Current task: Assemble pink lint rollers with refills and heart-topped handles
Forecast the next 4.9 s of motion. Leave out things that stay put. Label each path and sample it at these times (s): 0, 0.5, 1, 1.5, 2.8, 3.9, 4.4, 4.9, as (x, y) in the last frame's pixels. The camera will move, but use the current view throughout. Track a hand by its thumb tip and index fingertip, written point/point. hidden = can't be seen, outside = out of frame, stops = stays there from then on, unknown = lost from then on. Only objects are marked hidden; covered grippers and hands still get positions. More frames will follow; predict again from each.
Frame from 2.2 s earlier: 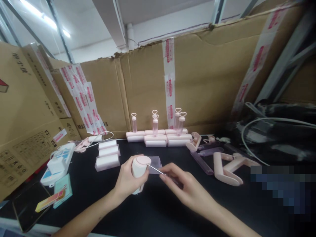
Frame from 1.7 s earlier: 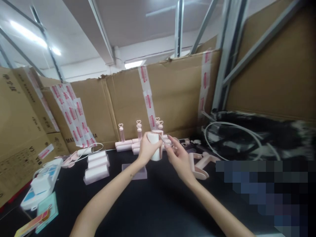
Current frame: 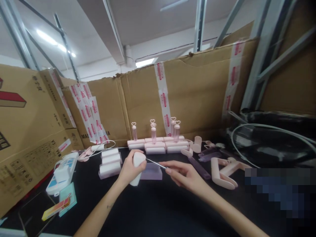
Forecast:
small screwdriver: (159, 165) (156, 167) (158, 166) (174, 167) hidden (164, 148) (168, 155) (169, 137)
white lint roll: (137, 169) (135, 173) (137, 177) (135, 167) (142, 144) (114, 171) (112, 163) (108, 166)
translucent purple roller cover: (151, 172) (151, 172) (151, 172) (151, 172) (151, 172) (116, 179) (115, 170) (108, 171)
left hand: (144, 162)/(142, 153) (142, 158)/(142, 160) (147, 160)/(143, 167) (141, 154)/(138, 152) (140, 139)/(134, 133) (116, 179)/(117, 161) (119, 165)/(121, 147) (159, 153)/(154, 141)
right hand: (166, 169)/(159, 164) (163, 172)/(157, 167) (164, 168)/(158, 165) (168, 171)/(165, 167) (151, 154)/(147, 154) (166, 148)/(159, 148) (175, 156)/(172, 158) (174, 145)/(168, 142)

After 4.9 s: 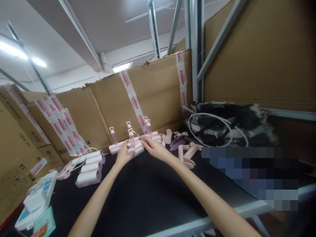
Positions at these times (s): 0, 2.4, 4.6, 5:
white lint roll: (137, 151) (131, 181) hidden (99, 192)
translucent purple roller cover: hidden (130, 185) (118, 166) (118, 166)
pink roller frame: (135, 147) (129, 179) hidden (109, 189)
translucent pink roller handle: (132, 140) (121, 159) hidden hidden
left hand: (136, 152)/(131, 142) (129, 158)/(127, 159) unknown
right hand: (143, 142)/(140, 140) (174, 139)/(170, 131) unknown

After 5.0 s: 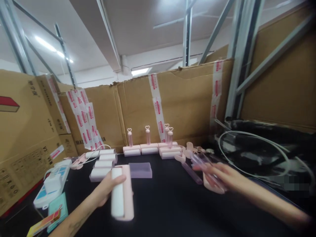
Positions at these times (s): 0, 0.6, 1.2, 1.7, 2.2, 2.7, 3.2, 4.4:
small screwdriver: hidden (149, 168) (151, 176) (167, 151) (180, 148) (194, 145) (199, 145) (146, 138)
white lint roll: (118, 193) (133, 180) (134, 182) (157, 159) (178, 153) (186, 161) (161, 171) (137, 155)
pink roller frame: (128, 193) (138, 177) (139, 173) (163, 159) (183, 151) (196, 165) (192, 164) (190, 164)
left hand: (126, 178)/(129, 178) (139, 171)/(135, 168) (140, 176)/(135, 172) (164, 152)/(157, 147) (182, 145)/(174, 142) (193, 153)/(186, 148) (166, 160)/(162, 157) (144, 158)/(138, 149)

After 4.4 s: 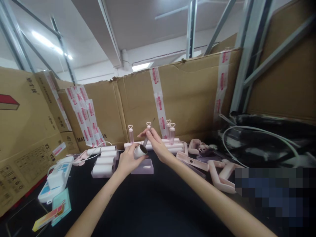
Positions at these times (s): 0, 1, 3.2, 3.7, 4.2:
small screwdriver: (148, 135) (173, 147) hidden hidden hidden
white lint roll: (139, 152) (147, 177) (102, 181) stops
white lint roll: (174, 151) (174, 151) hidden (152, 182) (152, 177)
translucent purple roller cover: (143, 167) (150, 185) (103, 188) stops
translucent purple roller cover: hidden hidden hidden (148, 173) (129, 175)
translucent pink roller handle: (172, 136) hidden hidden (145, 157) (145, 162)
left hand: (146, 155)/(140, 146) (148, 187)/(151, 170) unknown
right hand: (148, 132)/(143, 135) (172, 134)/(166, 132) unknown

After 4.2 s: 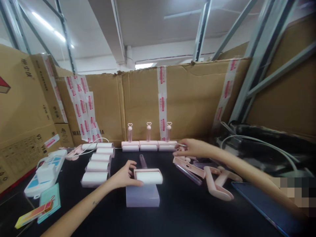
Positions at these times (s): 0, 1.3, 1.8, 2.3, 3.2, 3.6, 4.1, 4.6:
white lint roll: (149, 178) (134, 187) hidden hidden (144, 166) (157, 155) (169, 156) (153, 155)
pink roller frame: (147, 171) (137, 176) hidden hidden (148, 159) (161, 152) (175, 156) (182, 151)
translucent pink roller handle: (143, 162) (159, 166) hidden hidden (192, 176) hidden hidden hidden
left hand: (142, 186)/(136, 165) (138, 180)/(137, 173) unknown

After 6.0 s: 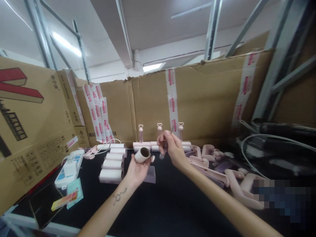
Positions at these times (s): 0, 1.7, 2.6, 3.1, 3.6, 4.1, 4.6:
small screwdriver: (163, 148) hidden hidden (210, 180) (199, 179) (191, 178) (182, 178)
white lint roll: (142, 155) (139, 157) (155, 176) (155, 183) (123, 186) (99, 187) (99, 187)
translucent purple roller cover: (149, 175) (149, 175) (156, 186) (157, 192) (129, 192) (106, 191) (106, 191)
pink lint roller with heart-topped handle: (159, 141) (159, 141) (159, 141) (159, 141) (159, 141) (161, 148) (159, 184)
left hand: (133, 152)/(143, 150) (137, 148)/(135, 147) (160, 188)/(160, 168) (165, 203)/(162, 175) unknown
right hand: (165, 131)/(162, 140) (156, 171)/(154, 167) (200, 144)/(202, 148) (187, 154)/(190, 157) (163, 135)/(166, 134) (161, 141)/(162, 140) (179, 168)/(176, 170)

